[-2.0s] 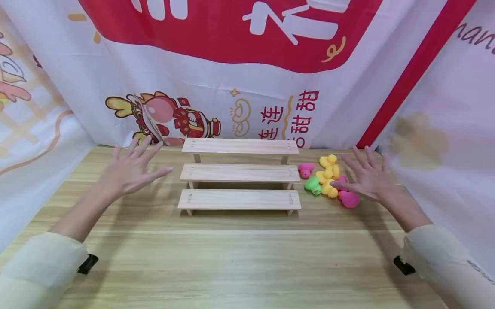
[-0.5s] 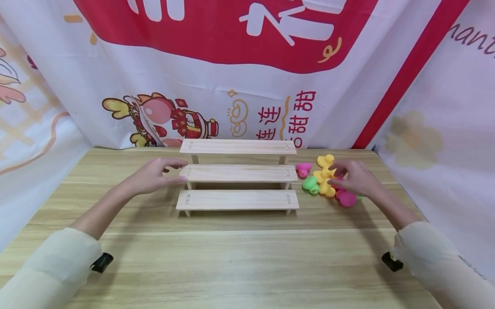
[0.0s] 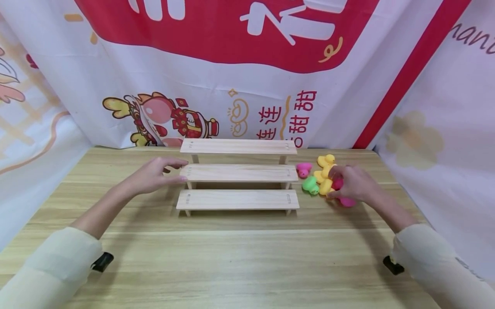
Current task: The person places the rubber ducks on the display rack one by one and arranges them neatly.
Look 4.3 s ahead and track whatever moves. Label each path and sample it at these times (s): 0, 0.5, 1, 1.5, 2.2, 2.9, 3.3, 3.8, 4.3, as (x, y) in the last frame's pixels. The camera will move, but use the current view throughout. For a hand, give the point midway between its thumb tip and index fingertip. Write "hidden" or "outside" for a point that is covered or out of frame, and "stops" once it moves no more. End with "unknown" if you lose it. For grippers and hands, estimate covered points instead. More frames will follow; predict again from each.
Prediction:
yellow rubber duck: (326, 188) (326, 188) (326, 187) (326, 181) (324, 175) (322, 174) (322, 174) (320, 168) (323, 159)
right hand: (323, 188) (320, 189) (321, 188) (322, 183) (319, 173) (318, 171) (319, 165) (316, 160) (316, 154)

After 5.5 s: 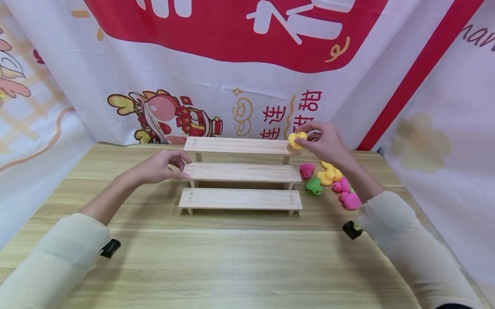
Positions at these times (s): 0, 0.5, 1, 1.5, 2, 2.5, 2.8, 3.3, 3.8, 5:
yellow rubber duck: (298, 140) (286, 140) (277, 139) (263, 138) (246, 137) (233, 137) (226, 140) (218, 140) (210, 141) (209, 141)
right hand: (291, 137) (279, 136) (271, 135) (257, 135) (239, 135) (226, 136) (219, 138) (211, 139) (203, 138) (207, 136)

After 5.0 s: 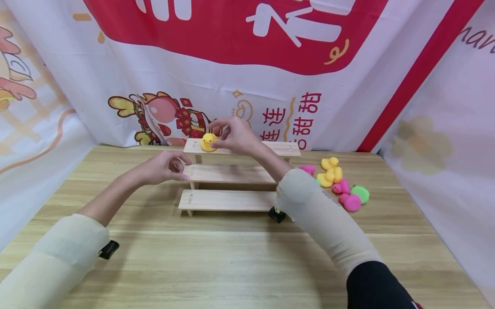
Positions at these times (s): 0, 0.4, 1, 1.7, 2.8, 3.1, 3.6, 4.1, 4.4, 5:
right hand: (206, 137) (233, 137) (277, 141) (307, 156) (327, 175) (326, 177) (324, 177) (322, 179) (322, 180) (321, 176)

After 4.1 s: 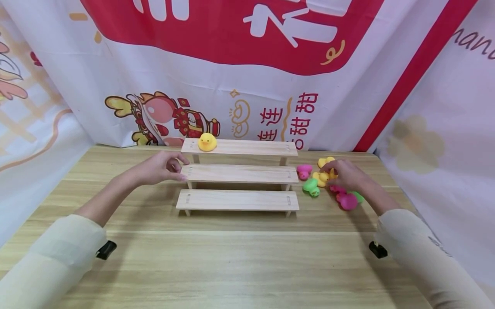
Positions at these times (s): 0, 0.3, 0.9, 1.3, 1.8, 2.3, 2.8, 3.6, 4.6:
yellow rubber duck: (320, 179) (320, 179) (320, 175) (319, 170) (318, 159) (314, 151) (304, 144) (286, 139) (267, 136)
right hand: (319, 178) (319, 179) (318, 175) (317, 171) (316, 161) (310, 152) (301, 145) (284, 139) (263, 137)

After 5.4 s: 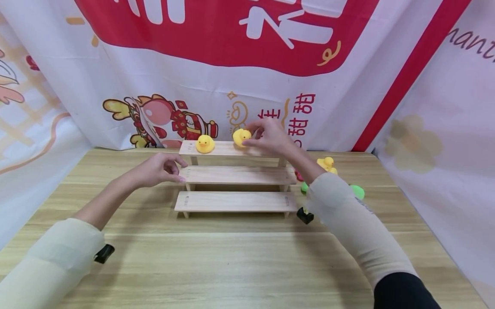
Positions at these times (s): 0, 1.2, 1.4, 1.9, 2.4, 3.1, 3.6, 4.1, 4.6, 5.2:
right hand: (239, 138) (235, 142) (234, 142) (234, 142) (259, 140) (294, 152) (306, 166) (306, 181) (303, 187) (303, 187)

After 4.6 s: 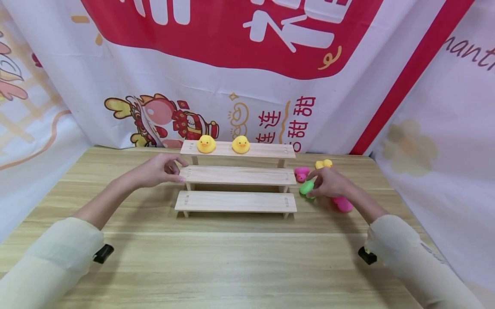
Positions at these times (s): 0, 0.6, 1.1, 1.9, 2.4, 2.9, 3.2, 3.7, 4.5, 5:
green rubber duck: (307, 189) (309, 188) (310, 187) (308, 190) (308, 191) (309, 187) (311, 182) (313, 169) (305, 149) (296, 145)
right hand: (302, 188) (302, 188) (306, 184) (304, 191) (305, 190) (305, 186) (307, 181) (309, 168) (302, 148) (293, 143)

